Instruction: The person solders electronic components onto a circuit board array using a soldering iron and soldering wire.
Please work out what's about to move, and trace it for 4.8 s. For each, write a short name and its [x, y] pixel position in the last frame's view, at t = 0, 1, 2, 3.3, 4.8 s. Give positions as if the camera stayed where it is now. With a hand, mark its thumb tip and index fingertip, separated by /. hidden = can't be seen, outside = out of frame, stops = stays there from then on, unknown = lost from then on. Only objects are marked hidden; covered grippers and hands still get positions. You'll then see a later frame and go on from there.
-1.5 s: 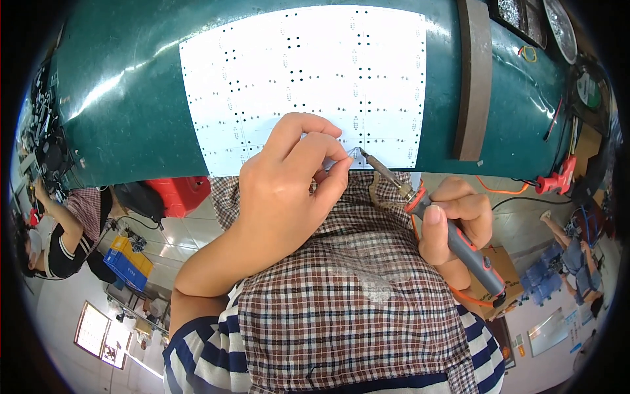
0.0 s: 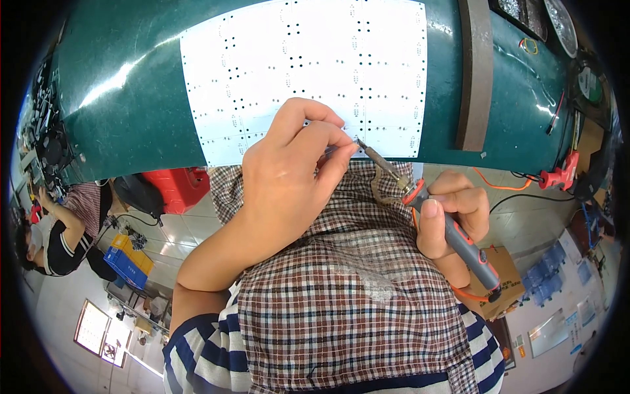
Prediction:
grey and red soldering iron: [429, 209] [431, 207] [452, 133] [429, 123] [420, 162]
thin solder wire: [351, 144] [346, 155] [313, 29] [326, 52] [326, 86]
left hand: [344, 148]/[338, 144] [329, 161]/[324, 157] [307, 41]/[291, 39] [317, 60]/[308, 58] [314, 97]/[313, 89]
right hand: [417, 201]/[441, 203] [419, 199]/[443, 201] [435, 107]/[465, 120] [411, 106]/[444, 115] [402, 150]/[436, 153]

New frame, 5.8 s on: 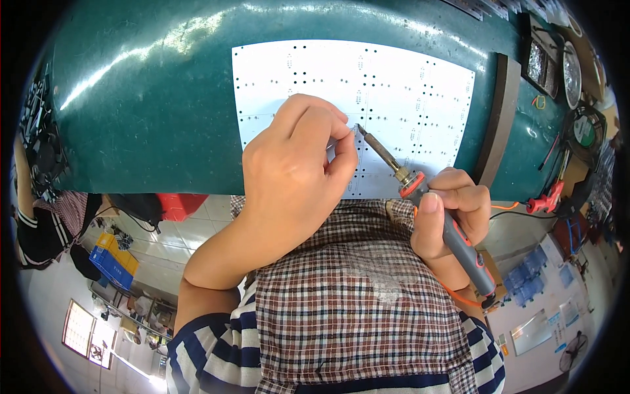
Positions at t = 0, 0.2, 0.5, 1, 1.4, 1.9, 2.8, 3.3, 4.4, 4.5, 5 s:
grey and red soldering iron: [428, 204] [427, 207] [426, 208] [431, 218] [426, 217] [426, 221] [425, 227] stops
thin solder wire: [351, 129] [353, 132] [354, 135] [349, 152] [351, 149] [353, 150] [351, 164] stops
left hand: [340, 137]/[338, 136] [342, 140]/[341, 138] [344, 146]/[342, 143] [337, 159]/[333, 159] [340, 157]/[336, 157] [345, 156]/[340, 156] [337, 170]/[332, 172] [343, 172]/[339, 172] [336, 175]/[335, 175] [343, 176]/[336, 177] [338, 173]/[337, 172]
right hand: [417, 194]/[440, 199] [417, 197]/[439, 202] [413, 199]/[438, 202] [422, 207]/[445, 214] [414, 206]/[436, 212] unknown

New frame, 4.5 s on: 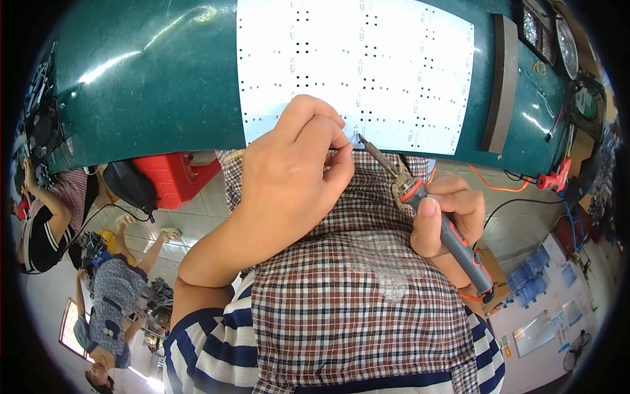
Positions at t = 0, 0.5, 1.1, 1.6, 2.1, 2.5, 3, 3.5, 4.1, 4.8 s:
grey and red soldering iron: [427, 209] [429, 209] [447, 192] [453, 134] [451, 122] [444, 123] [443, 134] [452, 128] [441, 166] [433, 161]
thin solder wire: [350, 141] [350, 141] [256, 64] [312, 59] [339, 42] [340, 44] [343, 53] [332, 61] [338, 80] [339, 78]
white circuit board panel: [360, 57] [360, 57] [367, 68] [401, 94] stops
left hand: [341, 150]/[334, 150] [336, 147]/[334, 144] [254, 74]/[240, 73] [297, 67]/[287, 67] [329, 51]/[319, 51] [330, 50]/[320, 51] [332, 58]/[327, 57] [319, 69]/[312, 69] [331, 93]/[319, 86] [329, 93]/[319, 87]
right hand: [415, 199]/[438, 202] [417, 201]/[439, 203] [441, 181]/[467, 187] [438, 112]/[468, 126] [448, 92]/[467, 113] [429, 101]/[458, 112] [430, 112]/[460, 124] [450, 103]/[470, 121] [427, 147]/[459, 155] [417, 148]/[447, 151]

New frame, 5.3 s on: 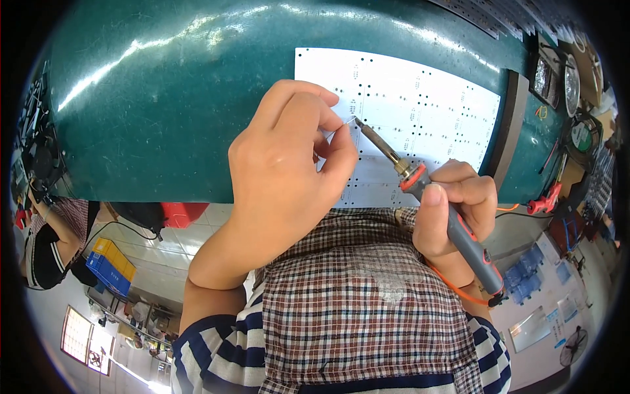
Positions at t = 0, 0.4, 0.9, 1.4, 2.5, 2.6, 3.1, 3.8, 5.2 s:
grey and red soldering iron: [431, 200] [427, 210] [421, 212] [419, 213] [425, 225] [422, 220] [419, 221] [417, 215] [417, 231]
thin solder wire: [348, 123] [346, 137] [346, 137] [337, 140] [338, 154] [341, 152] [341, 153] [344, 147] [345, 169]
left hand: [336, 130]/[333, 127] [337, 144]/[331, 144] [334, 144]/[331, 143] [326, 148]/[324, 144] [331, 161]/[319, 160] [333, 160]/[327, 158] [334, 159]/[325, 160] [337, 153]/[330, 153] [336, 175]/[330, 174]
right hand: [418, 188]/[446, 192] [416, 201]/[442, 204] [407, 201]/[433, 204] [406, 202]/[432, 205] [419, 210]/[444, 215] [412, 207]/[434, 212] [408, 209]/[430, 215] [404, 202]/[428, 206] [407, 220]/[429, 224]

